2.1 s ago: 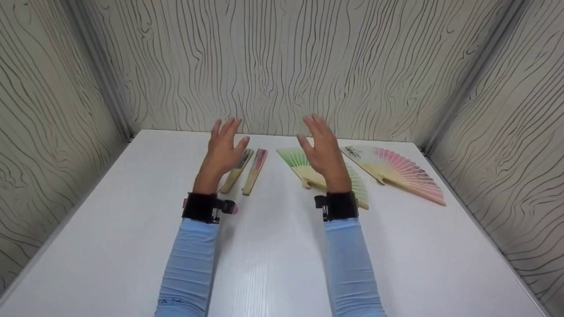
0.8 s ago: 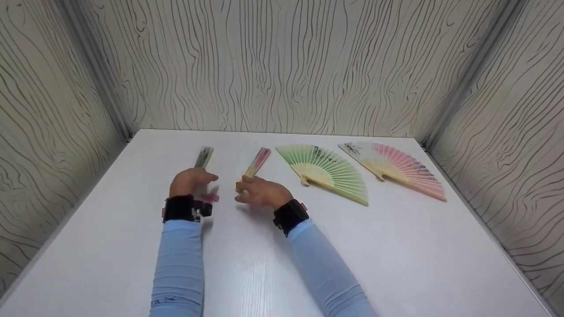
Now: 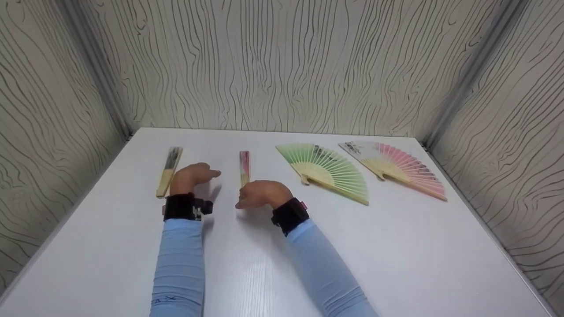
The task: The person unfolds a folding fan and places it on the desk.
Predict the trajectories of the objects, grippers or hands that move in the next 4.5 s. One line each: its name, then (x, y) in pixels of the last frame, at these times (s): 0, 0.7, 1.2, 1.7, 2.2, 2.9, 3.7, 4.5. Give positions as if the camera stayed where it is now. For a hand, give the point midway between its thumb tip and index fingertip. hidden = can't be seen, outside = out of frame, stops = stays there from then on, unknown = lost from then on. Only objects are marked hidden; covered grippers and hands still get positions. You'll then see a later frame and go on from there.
pink and white folding fan: (245, 173) (244, 172) (244, 172) (246, 168) (243, 145) (273, 143) (291, 143) (292, 142)
left hand: (220, 178) (241, 177) (249, 192) (254, 182) (251, 155) (280, 149) (298, 155) (297, 156)
right hand: (249, 214) (248, 184) (251, 191) (254, 190) (254, 167) (280, 156) (297, 159) (298, 159)

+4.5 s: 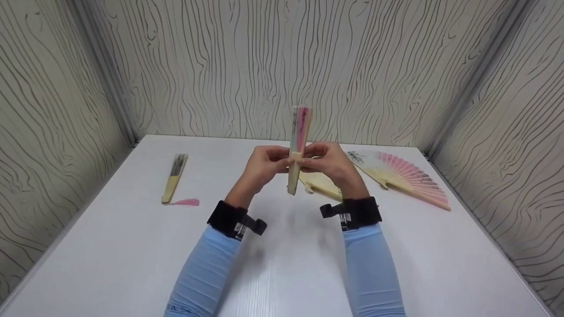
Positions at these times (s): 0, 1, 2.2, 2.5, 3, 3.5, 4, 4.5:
pink and white folding fan: (298, 150) (295, 142) (293, 140) (293, 137) (292, 136) (291, 133) (287, 123) (281, 113)
left hand: (302, 163) (292, 161) (286, 156) (283, 154) (281, 154) (277, 152) (267, 147) (255, 142)
right hand: (303, 166) (310, 161) (316, 153) (317, 152) (319, 152) (322, 150) (326, 147) (327, 145)

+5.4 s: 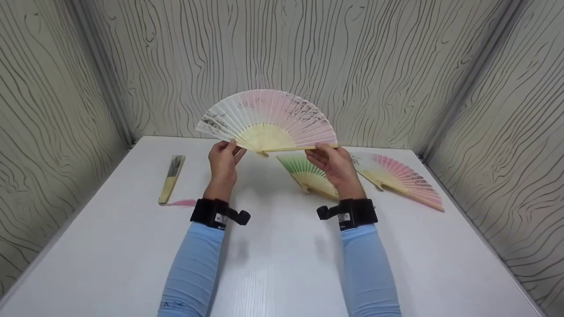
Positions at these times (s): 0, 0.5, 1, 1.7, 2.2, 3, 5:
pink and white folding fan: (266, 121) (248, 132) (250, 162) (252, 173) (252, 174) (254, 175) (256, 179)
left hand: (241, 147) (221, 145) (223, 163) (224, 175) (225, 176) (223, 176) (191, 196)
right hand: (323, 151) (292, 187) (284, 207) (287, 217) (289, 220) (290, 221) (186, 207)

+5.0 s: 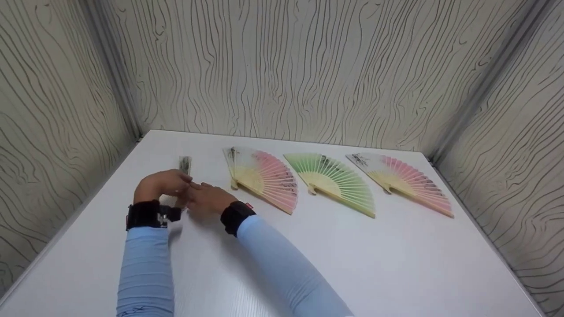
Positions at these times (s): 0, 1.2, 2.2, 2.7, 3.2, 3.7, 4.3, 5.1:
white floral folding fan with pink tassel: (183, 180) (195, 196) (204, 178) (259, 162) (294, 158) (298, 159) (298, 156) (297, 154)
left hand: (197, 193) (199, 194) (212, 176) (266, 166) (303, 168) (303, 174) (304, 172) (302, 169)
right hand: (192, 204) (203, 213) (213, 188) (265, 175) (299, 171) (306, 175) stops

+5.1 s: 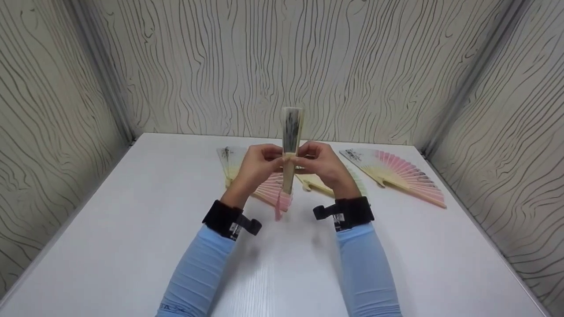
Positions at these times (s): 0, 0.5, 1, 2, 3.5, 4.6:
white floral folding fan with pink tassel: (290, 151) (290, 149) (290, 148) (290, 144) (288, 136) (286, 127)
left hand: (295, 164) (294, 162) (293, 162) (290, 160) (281, 156) (274, 150)
right hand: (299, 167) (300, 167) (299, 167) (304, 164) (308, 157) (314, 149)

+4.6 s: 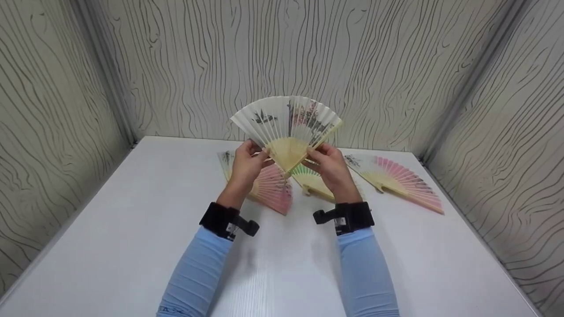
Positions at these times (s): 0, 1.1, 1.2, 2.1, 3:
white floral folding fan with pink tassel: (287, 131) (284, 114) (284, 113) (250, 107) (176, 153)
left hand: (275, 154) (263, 147) (263, 147) (226, 137) (147, 149)
right hand: (314, 154) (321, 151) (321, 150) (312, 153) (212, 217)

